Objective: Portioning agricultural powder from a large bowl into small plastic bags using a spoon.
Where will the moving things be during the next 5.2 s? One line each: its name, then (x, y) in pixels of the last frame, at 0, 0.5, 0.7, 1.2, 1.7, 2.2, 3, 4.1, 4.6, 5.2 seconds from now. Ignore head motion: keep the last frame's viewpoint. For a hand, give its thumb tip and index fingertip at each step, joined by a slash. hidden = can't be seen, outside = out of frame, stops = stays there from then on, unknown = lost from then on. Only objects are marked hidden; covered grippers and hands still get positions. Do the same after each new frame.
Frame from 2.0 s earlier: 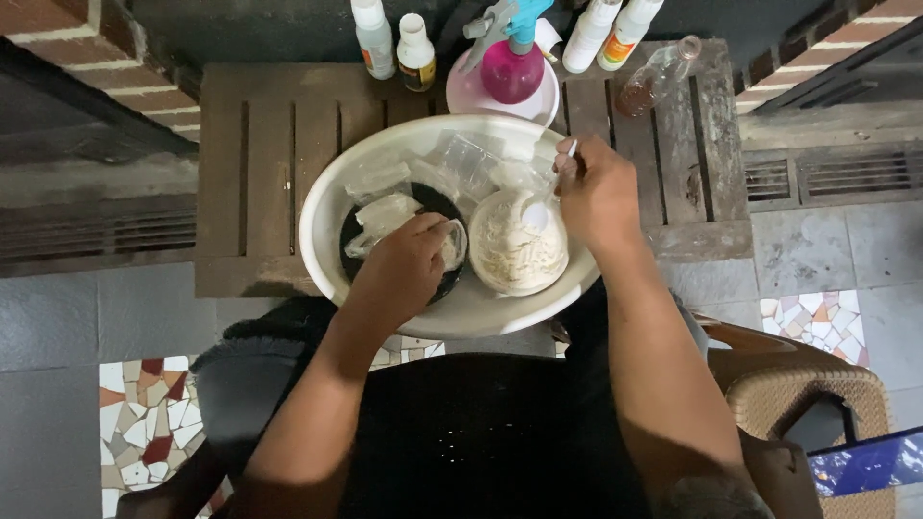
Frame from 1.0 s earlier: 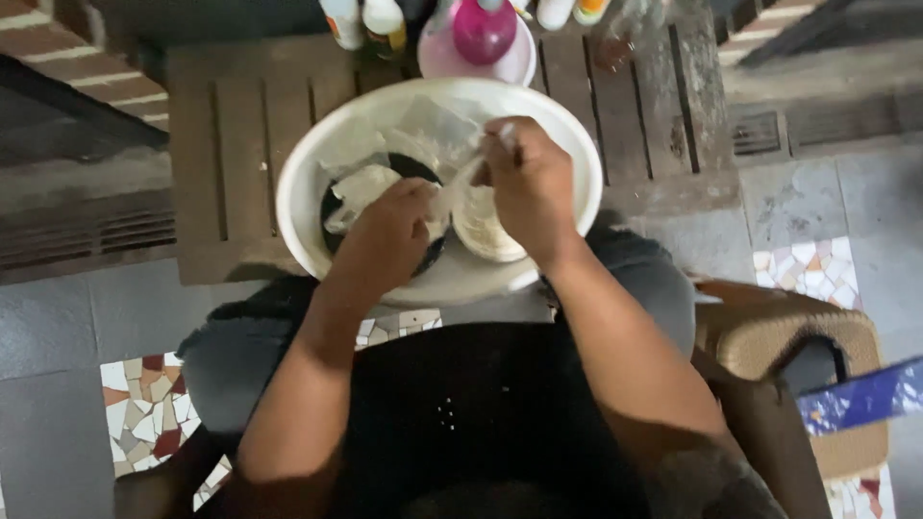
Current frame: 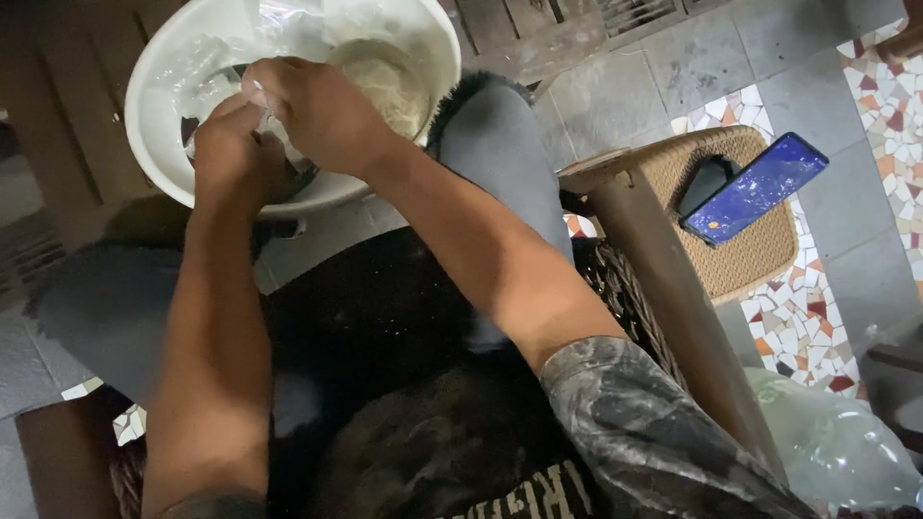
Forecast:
white plastic spoon: (265, 115) (284, 103) (312, 43) (376, 32) (380, 23) (379, 13) (289, 68) (348, 21) (347, 13) (278, 31)
small clear plastic bag of powder: (283, 141) (289, 137) (286, 130) (285, 119) (289, 113) (288, 116) (297, 114) (284, 104) stops
left hand: (250, 140)/(283, 111) (259, 139)/(279, 105) (259, 137)/(266, 98) (261, 121)/(260, 84) (259, 120)/(281, 86) (263, 124)/(278, 87) (282, 119)/(289, 89) (266, 124)/(280, 85) (263, 115)/(274, 81) (282, 116)/(285, 85)
right hand: (257, 87)/(255, 98) (310, 76)/(272, 83) (336, 0)/(326, 8) outside/(382, 17) outside/(394, 1) outside (302, 37)/(286, 40) outside outside outside/(294, 23)

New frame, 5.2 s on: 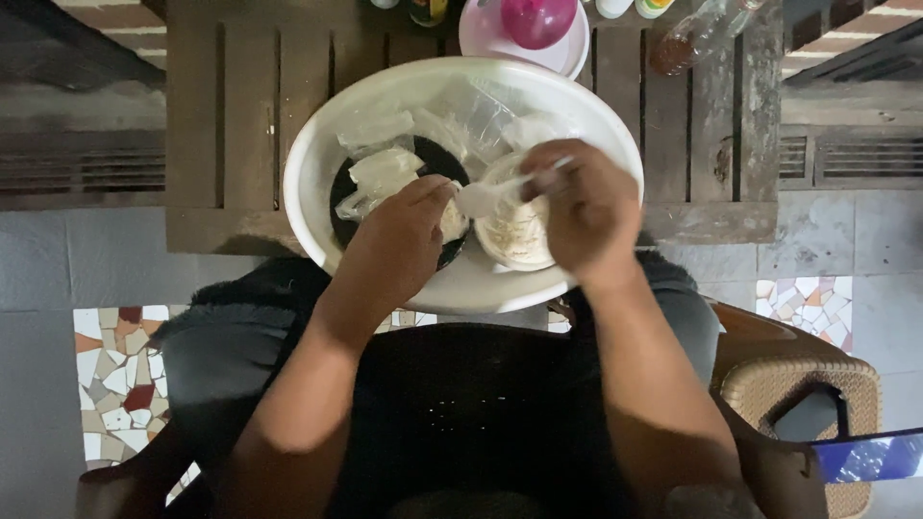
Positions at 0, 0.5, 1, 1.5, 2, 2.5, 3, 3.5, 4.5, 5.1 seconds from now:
white plastic spoon: (508, 186) (546, 147) (539, 155) (533, 159) (527, 165) (525, 169) (555, 164) (528, 170) (514, 181) (548, 177)
right hand: (538, 156)/(527, 183) (581, 114)/(569, 121) (576, 116)/(560, 131) (555, 121)/(541, 145) (546, 126)/(535, 153) (546, 135)/(531, 146) (595, 112)/(578, 123) (590, 116)/(565, 130) (526, 158)/(513, 165) (570, 131)/(558, 152)

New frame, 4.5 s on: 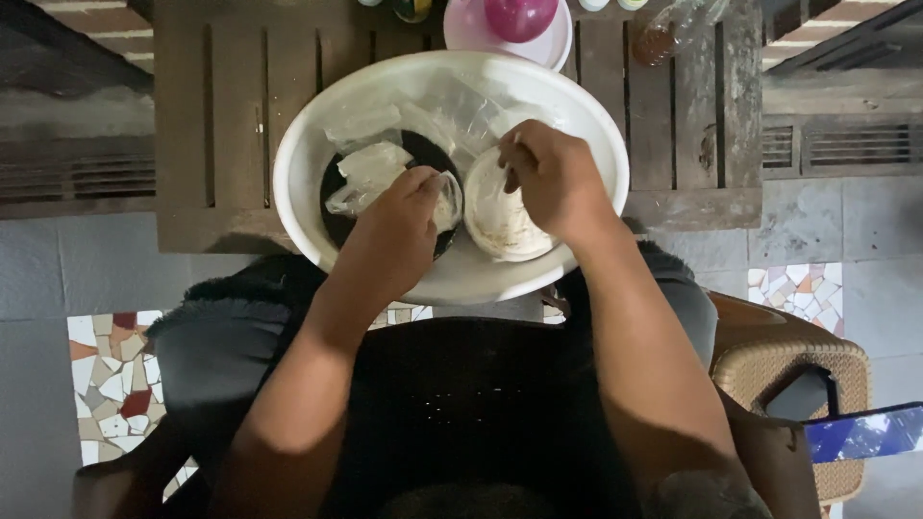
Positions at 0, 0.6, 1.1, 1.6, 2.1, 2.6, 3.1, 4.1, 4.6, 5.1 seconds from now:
white plastic spoon: (503, 170) (535, 166) (550, 146) (554, 146) (553, 144) (559, 143) (507, 155) (548, 157) stops
left hand: (432, 214)/(443, 181) (425, 219)/(441, 174) (425, 222)/(439, 174) (422, 216)/(441, 176) (420, 215)/(441, 175) (425, 218)/(440, 174) (427, 212)/(445, 180) (421, 210)/(421, 205) (430, 213)/(430, 189) (401, 211)/(407, 199)
right hand: (514, 147)/(501, 155) (556, 119)/(545, 140) (580, 107)/(568, 124) (592, 97)/(581, 114) (592, 103)/(578, 120) (604, 98)/(590, 114) (566, 104)/(548, 114) (574, 139)/(589, 119) (444, 192)/(445, 179) (452, 203)/(450, 188)

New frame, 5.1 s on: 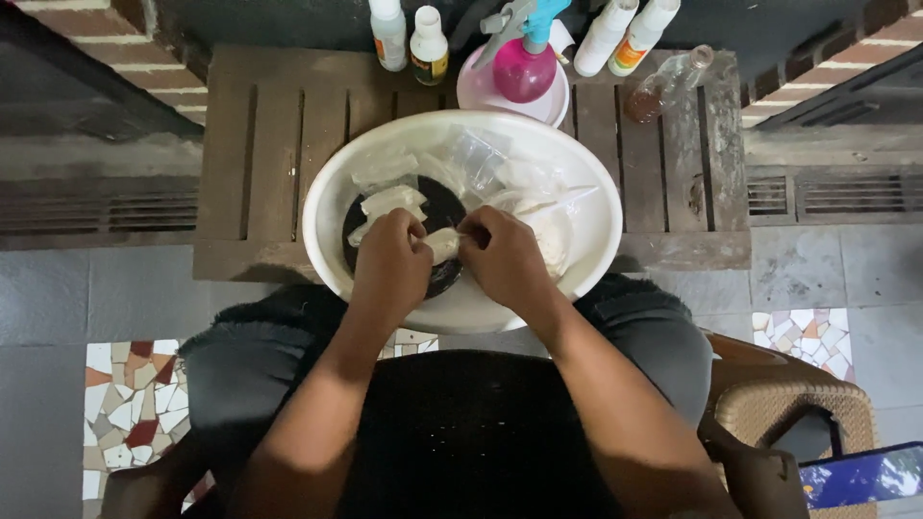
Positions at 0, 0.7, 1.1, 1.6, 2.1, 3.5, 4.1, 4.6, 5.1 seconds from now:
left hand: (416, 247)/(421, 236) (429, 256)/(423, 245) (418, 253)/(420, 243) (415, 254)/(415, 242) (417, 260)/(424, 244) (409, 249)/(410, 244) (407, 251)/(413, 241) (413, 228)/(417, 215) (426, 244)/(420, 242)
right hand: (461, 241)/(460, 228) (466, 244)/(461, 233) (456, 246)/(454, 233) (456, 246)/(452, 233) (460, 248)/(454, 235) (446, 242)/(445, 231) (446, 233)/(450, 225) (438, 246)/(447, 200) (457, 228)/(452, 222)

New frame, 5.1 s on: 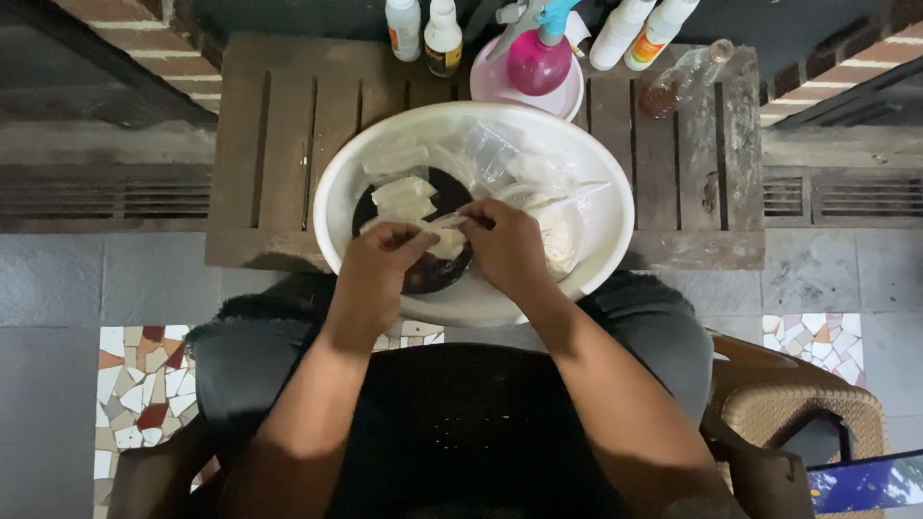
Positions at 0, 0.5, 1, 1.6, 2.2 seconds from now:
left hand: (435, 235)/(429, 233) (444, 229)/(430, 224) (429, 226)/(423, 220) (409, 244)/(411, 244) (419, 220)/(430, 180)
right hand: (466, 220)/(461, 214) (466, 218)/(460, 211) (460, 222)/(458, 215) (444, 244)/(453, 246) (460, 223)/(452, 204)

